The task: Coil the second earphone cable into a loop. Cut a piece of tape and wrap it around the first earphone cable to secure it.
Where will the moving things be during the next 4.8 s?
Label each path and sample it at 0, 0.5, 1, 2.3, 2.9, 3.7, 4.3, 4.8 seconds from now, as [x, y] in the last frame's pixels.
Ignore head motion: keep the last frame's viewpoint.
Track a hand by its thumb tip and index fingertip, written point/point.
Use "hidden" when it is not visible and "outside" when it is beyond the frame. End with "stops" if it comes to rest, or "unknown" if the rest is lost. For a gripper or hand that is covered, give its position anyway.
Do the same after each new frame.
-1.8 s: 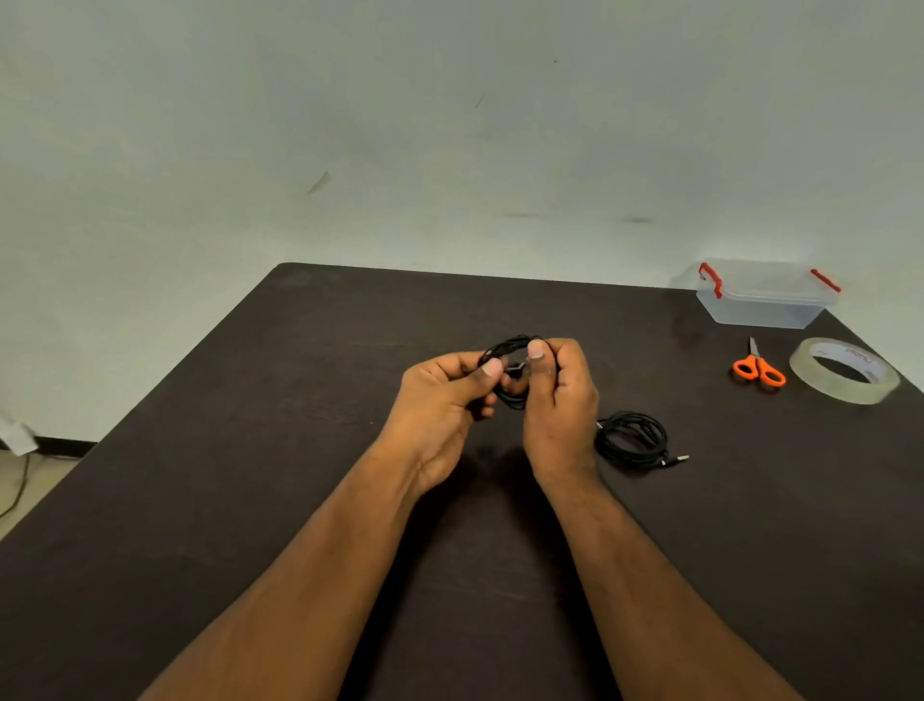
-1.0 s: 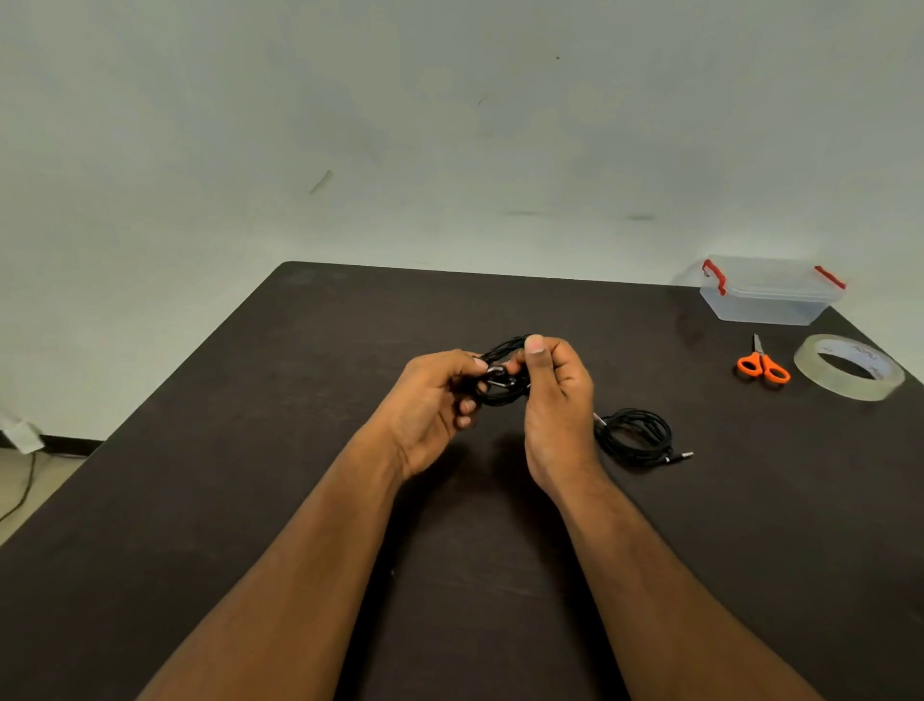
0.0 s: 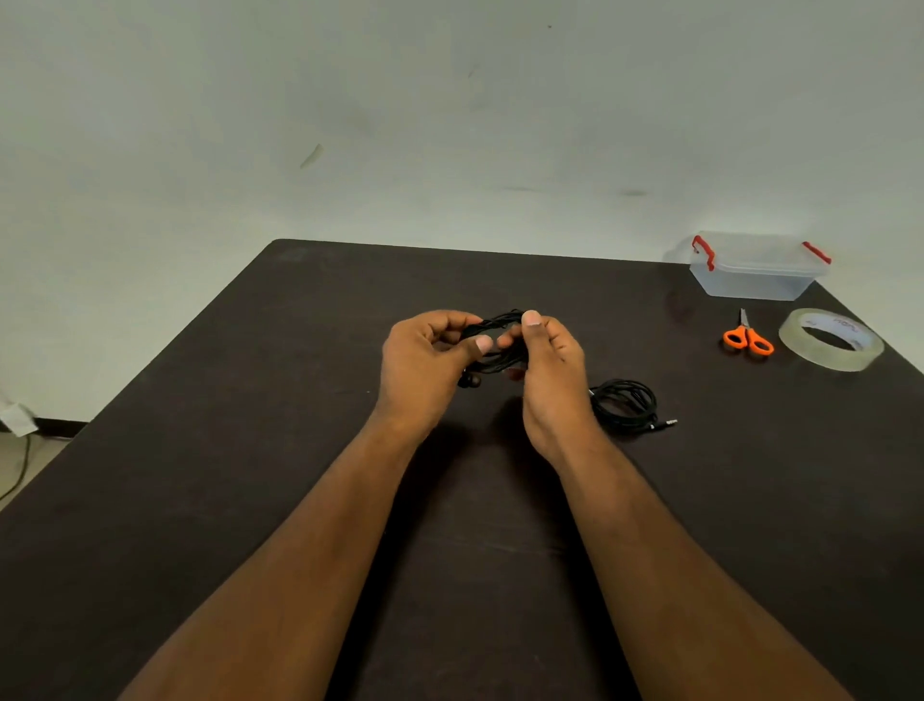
black coiled earphones: [494, 344] [491, 387] [521, 358] [487, 435] [494, 471] [477, 486] stops
orange-handled scissors: [746, 335] [746, 335] [746, 335] [746, 335] [746, 335] [746, 335] [768, 332] [782, 437]
left hand: [487, 339]/[483, 321] [493, 328]/[497, 321] [519, 366]/[511, 377] [435, 418]/[470, 407] [455, 488]/[494, 453] [630, 384]/[648, 367] [768, 362]/[764, 347] [750, 450]/[789, 443]
right hand: [528, 312]/[507, 332] [497, 323]/[480, 345] [530, 300]/[529, 329] [512, 422]/[515, 432] [522, 473]/[501, 434] [742, 406]/[725, 384] [913, 374]/[863, 335] [846, 387]/[836, 367]

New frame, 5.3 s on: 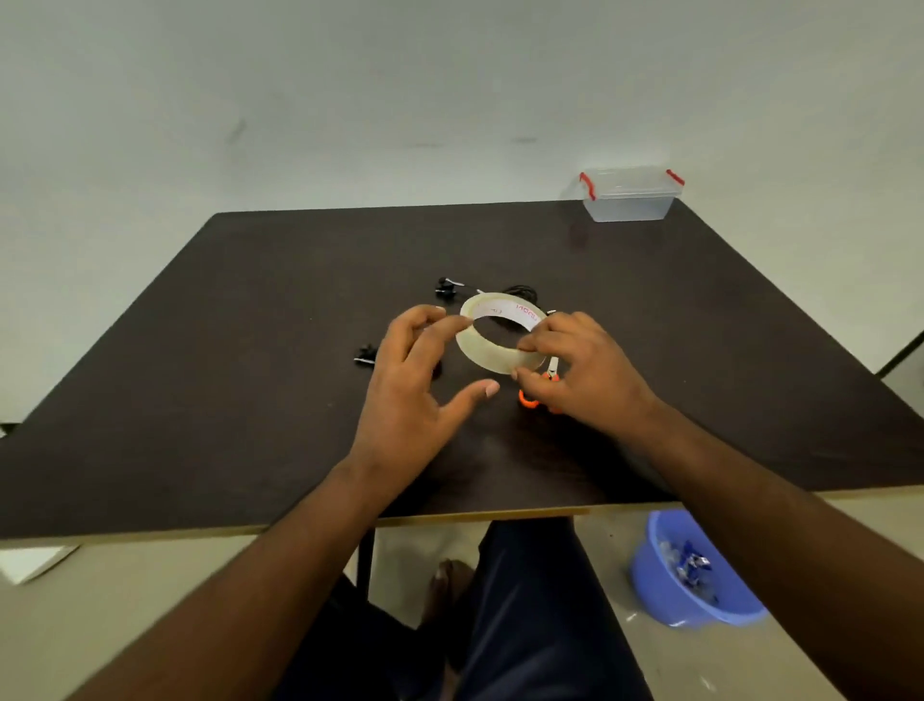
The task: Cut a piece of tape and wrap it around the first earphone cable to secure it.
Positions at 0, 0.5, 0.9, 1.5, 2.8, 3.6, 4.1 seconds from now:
roll of clear tape: [502, 332] [485, 351] [492, 362] [493, 371] [488, 305] [396, 264] [371, 285]
left hand: [493, 384]/[466, 324] [478, 375]/[468, 345] [486, 370]/[485, 349] [477, 331]/[478, 328] [420, 320]/[392, 293] [239, 337]/[234, 332] [255, 341]/[249, 334]
right hand: [521, 373]/[520, 352] [498, 373]/[497, 352] [499, 371]/[492, 355] [500, 317]/[511, 353] [471, 303]/[504, 306] [402, 291]/[410, 258] [445, 324]/[450, 321]

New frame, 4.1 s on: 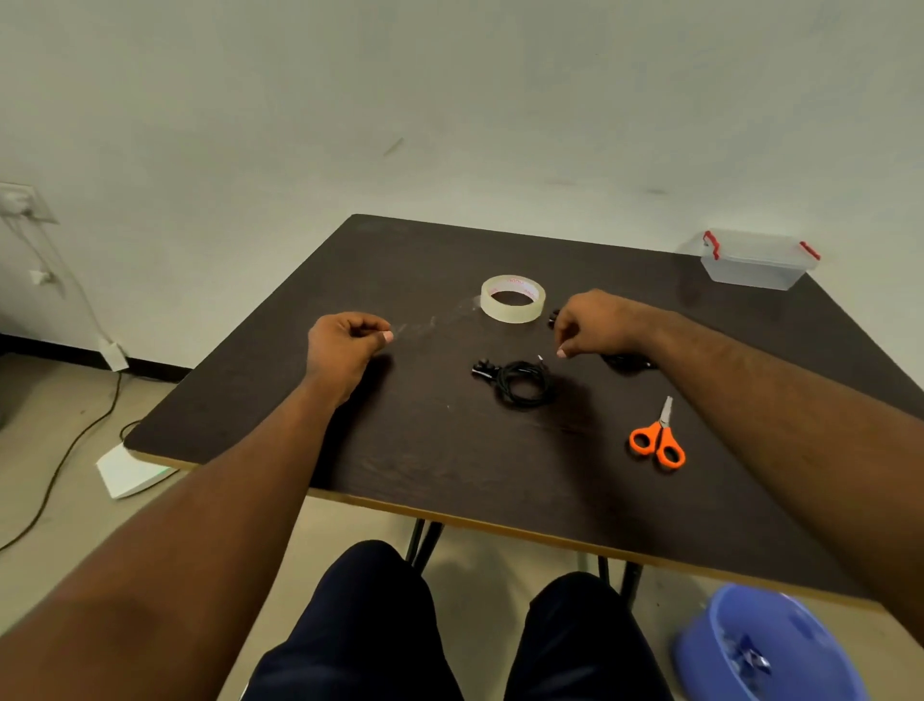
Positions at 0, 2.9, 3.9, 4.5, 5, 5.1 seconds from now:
orange-handled scissors: [658, 437] hidden [413, 306] [397, 367] [422, 372] [422, 372]
piece of clear tape: hidden hidden [372, 300] [372, 300] [436, 316] [454, 324]
left hand: [390, 336]/[388, 329] [375, 324]/[385, 320] [348, 308]/[359, 307] [352, 308]/[359, 306] [442, 328]/[433, 302] [463, 335]/[457, 301]

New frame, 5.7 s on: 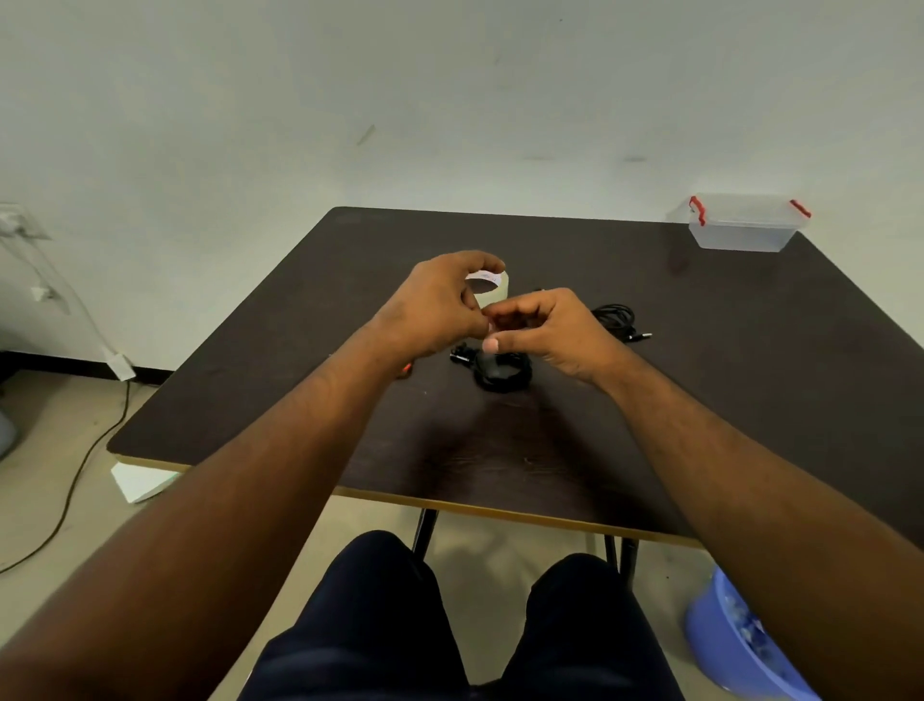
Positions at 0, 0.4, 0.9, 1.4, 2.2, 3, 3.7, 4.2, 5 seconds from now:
black coiled earphones: [500, 369] [500, 369] [501, 366] [503, 360] [519, 359] [511, 354] [494, 376] [507, 354] [514, 368]
piece of clear tape: [487, 325] [501, 326] [535, 341] [534, 357] [527, 352] [516, 345] [509, 346] [514, 298] [520, 350]
left hand: [488, 327]/[502, 267] [491, 326]/[504, 280] [493, 374]/[500, 343] [499, 353]/[497, 354] [523, 328]/[527, 330] [509, 331]/[518, 327] [479, 355]/[502, 345] [497, 319]/[509, 325] [501, 340]/[514, 330]
right hand: [485, 346]/[477, 318] [516, 333]/[509, 323] [544, 346]/[537, 345] [555, 387]/[539, 358] [526, 361]/[515, 350] [520, 355]/[509, 339] [517, 342]/[542, 336] [526, 335]/[544, 304] [528, 361]/[539, 333]

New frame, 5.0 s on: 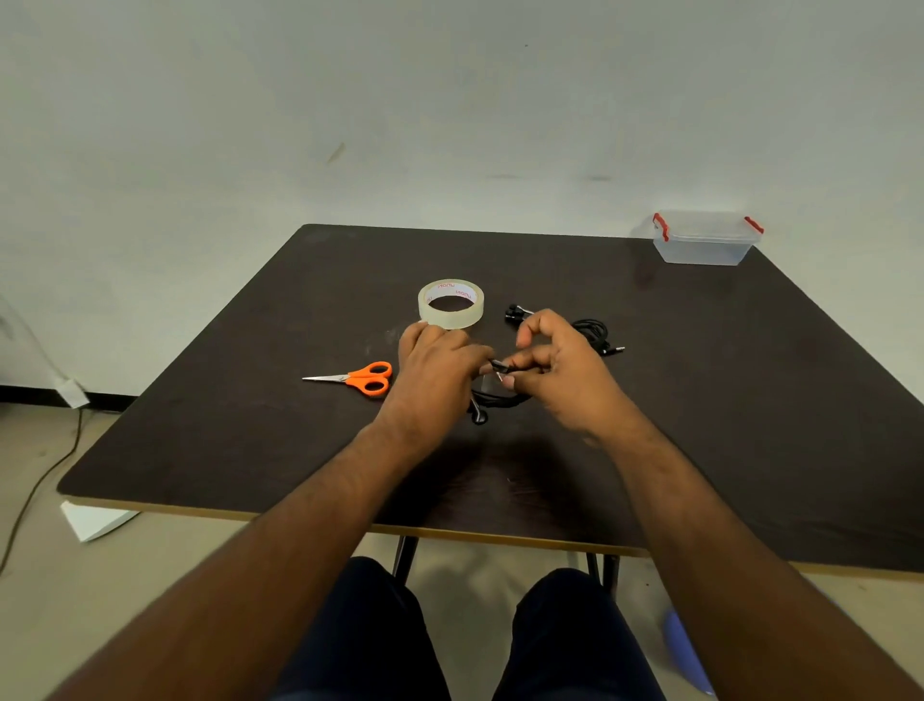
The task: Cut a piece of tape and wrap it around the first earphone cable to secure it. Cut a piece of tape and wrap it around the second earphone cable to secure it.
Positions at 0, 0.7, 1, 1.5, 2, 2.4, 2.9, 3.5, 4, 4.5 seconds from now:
black coiled earphones: [494, 387] [502, 387] [508, 390] [511, 390] [512, 389] [511, 391] [512, 388] [515, 376] [545, 399] [545, 398]
left hand: [480, 360]/[492, 350] [495, 353]/[503, 373] [501, 353]/[516, 370] [501, 352]/[515, 353] [481, 359]/[506, 344] [470, 378]/[494, 349] [484, 353]/[502, 343] [506, 373]/[508, 376] [481, 371]/[490, 354] [371, 331]/[356, 315]
right hand: [508, 381]/[518, 353] [510, 366]/[511, 352] [512, 363]/[510, 353] [511, 363]/[521, 344] [515, 360]/[547, 328] [507, 374]/[504, 335] [508, 372]/[507, 380] [520, 378]/[521, 387] [542, 411]/[539, 386] [380, 381]/[395, 379]

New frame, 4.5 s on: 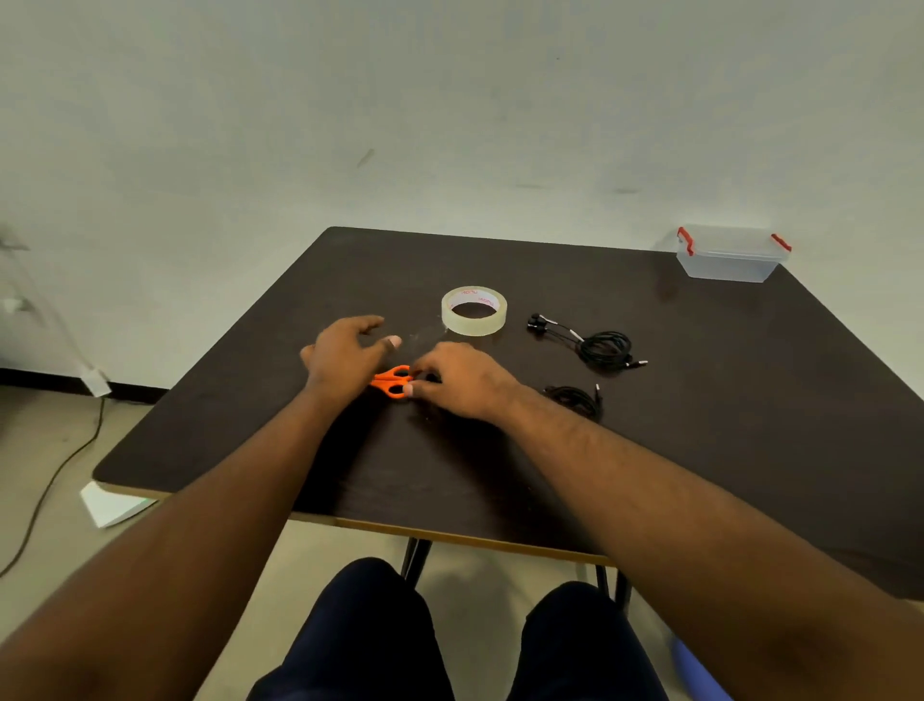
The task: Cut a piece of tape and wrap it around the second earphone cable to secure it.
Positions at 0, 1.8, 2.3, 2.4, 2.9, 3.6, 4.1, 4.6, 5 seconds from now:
orange-handled scissors: [388, 382] hidden hidden hidden [449, 306] [433, 387] stops
piece of clear tape: hidden hidden hidden hidden [363, 322] [407, 344] [421, 349] [611, 314] [667, 335]
left hand: [396, 335]/[381, 319] [373, 340]/[376, 339] [374, 337]/[377, 336] [373, 338]/[376, 336] [346, 322]/[353, 323] [394, 347]/[397, 342] [408, 348]/[404, 343] [458, 341]/[462, 332] [585, 352]/[605, 332]

